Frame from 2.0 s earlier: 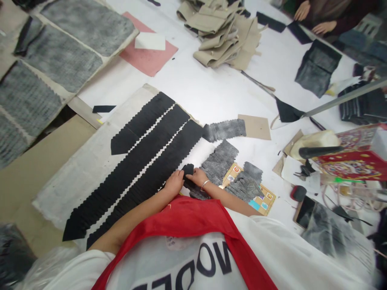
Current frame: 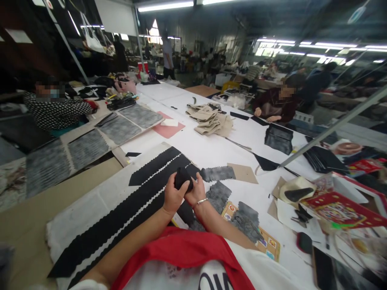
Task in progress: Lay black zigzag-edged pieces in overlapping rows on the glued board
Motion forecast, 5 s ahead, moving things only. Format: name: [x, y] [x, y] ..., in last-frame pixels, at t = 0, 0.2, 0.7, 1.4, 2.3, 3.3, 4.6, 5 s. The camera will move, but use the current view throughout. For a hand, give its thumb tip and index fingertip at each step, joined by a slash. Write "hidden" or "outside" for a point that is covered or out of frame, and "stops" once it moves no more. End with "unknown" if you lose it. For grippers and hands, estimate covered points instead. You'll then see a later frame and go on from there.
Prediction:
stack of black fabric pieces: [183, 180] [185, 177] [180, 179] [179, 172] [173, 174] [169, 183] [158, 182] [150, 181]
left hand: [187, 181]/[180, 173] [188, 181]/[180, 172] [177, 171]/[174, 165] [174, 169]/[176, 167] [169, 168]/[176, 169] [169, 179]/[172, 184] [160, 182]/[160, 182] [151, 182]/[152, 182]
right hand: [197, 171]/[183, 174] [196, 170]/[182, 174] [181, 171]/[182, 166] [179, 171]/[182, 159] [176, 175]/[175, 171] [171, 188]/[168, 177] [159, 184]/[161, 179] [150, 184]/[154, 179]

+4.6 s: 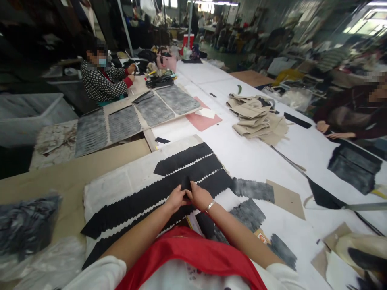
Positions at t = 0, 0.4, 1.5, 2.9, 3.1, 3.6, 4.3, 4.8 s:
stack of black fabric pieces: [186, 186] [178, 182] [162, 182] [154, 168] [154, 168] [152, 167] stops
left hand: [189, 189]/[188, 186] [179, 185]/[179, 184] [163, 186]/[163, 184] [152, 171]/[154, 169] stops
right hand: [188, 189]/[189, 183] [178, 186]/[182, 180] [165, 187]/[171, 185] [160, 167]/[161, 169] [162, 166]/[162, 168] [165, 164]/[165, 166] [163, 170]/[160, 170] [162, 170]/[160, 170]

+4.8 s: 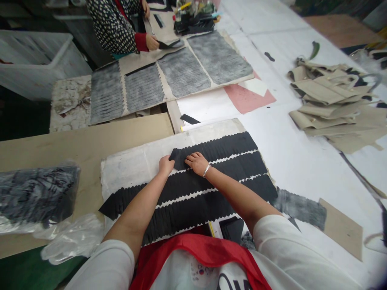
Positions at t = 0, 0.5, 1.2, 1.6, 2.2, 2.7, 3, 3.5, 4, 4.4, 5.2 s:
stack of black fabric pieces: [174, 155] [171, 155] [172, 156] [169, 156] [168, 156] [167, 157] [166, 157] stops
left hand: [172, 161]/[173, 159] [170, 162]/[171, 160] [169, 162]/[171, 159] [168, 162]/[169, 160] [166, 162]/[168, 160] [164, 163]/[166, 159] [164, 163]/[165, 160] [161, 164]/[162, 161] [160, 164]/[161, 162] [160, 164]/[162, 161] [162, 162]/[163, 159]
right hand: [188, 164]/[185, 162] [187, 165]/[185, 163] [185, 165]/[182, 163] [184, 165]/[181, 163] [182, 165]/[180, 164] [180, 165]/[178, 164] [179, 165]/[176, 164] stops

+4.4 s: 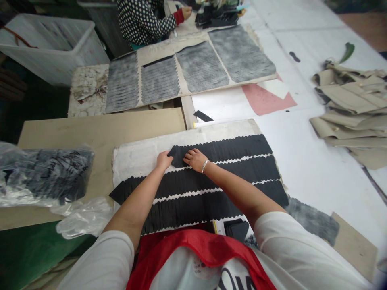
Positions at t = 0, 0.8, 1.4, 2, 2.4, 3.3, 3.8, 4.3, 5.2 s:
stack of black fabric pieces: [172, 152] [174, 152] [172, 152] [169, 153] [169, 153] [166, 154] [164, 154] [162, 155] [160, 155]
left hand: [171, 158]/[172, 155] [173, 157]/[174, 154] [171, 157]/[171, 153] [169, 158]/[169, 155] [168, 158]/[168, 156] [165, 159]/[166, 156] [164, 159]/[163, 156] [161, 159]/[162, 157] [159, 159]/[160, 156]
right hand: [187, 162]/[184, 161] [188, 163]/[184, 161] [188, 162]/[184, 160] [186, 164]/[182, 161] [184, 163]/[181, 161] [182, 163]/[179, 162] [180, 164]/[177, 161] [179, 164]/[177, 163] [178, 165]/[174, 163]

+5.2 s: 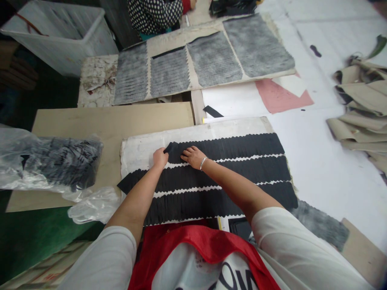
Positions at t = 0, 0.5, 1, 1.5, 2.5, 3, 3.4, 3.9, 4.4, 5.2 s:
stack of black fabric pieces: [167, 149] [166, 149] [165, 150] [165, 150] [163, 150] [162, 150] [160, 151] [159, 151] [159, 151] [155, 150]
left hand: [166, 153]/[167, 150] [165, 154]/[166, 150] [165, 154]/[166, 151] [165, 154]/[166, 151] [162, 154]/[162, 151] [161, 154]/[162, 151] [159, 155]/[160, 152] [159, 155]/[159, 152] [159, 155]/[159, 153] [155, 156]/[155, 154]
right hand: [186, 160]/[181, 158] [184, 160]/[181, 159] [183, 161]/[178, 159] [183, 161]/[178, 159] [180, 161]/[179, 160] [178, 161]/[175, 159] [176, 162]/[175, 161] [175, 162]/[171, 159] stops

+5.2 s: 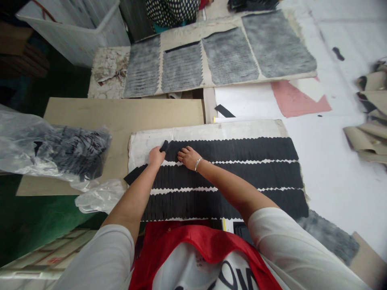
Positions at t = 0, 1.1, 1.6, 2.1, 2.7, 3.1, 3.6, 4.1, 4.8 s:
right hand: [181, 160]/[180, 160] [180, 160]/[181, 160] [180, 159]/[178, 158] [181, 160]/[178, 158] [180, 160]/[176, 158] [179, 160]/[176, 159] [179, 160]/[176, 159] [176, 160]/[173, 157] [174, 161]/[170, 159]

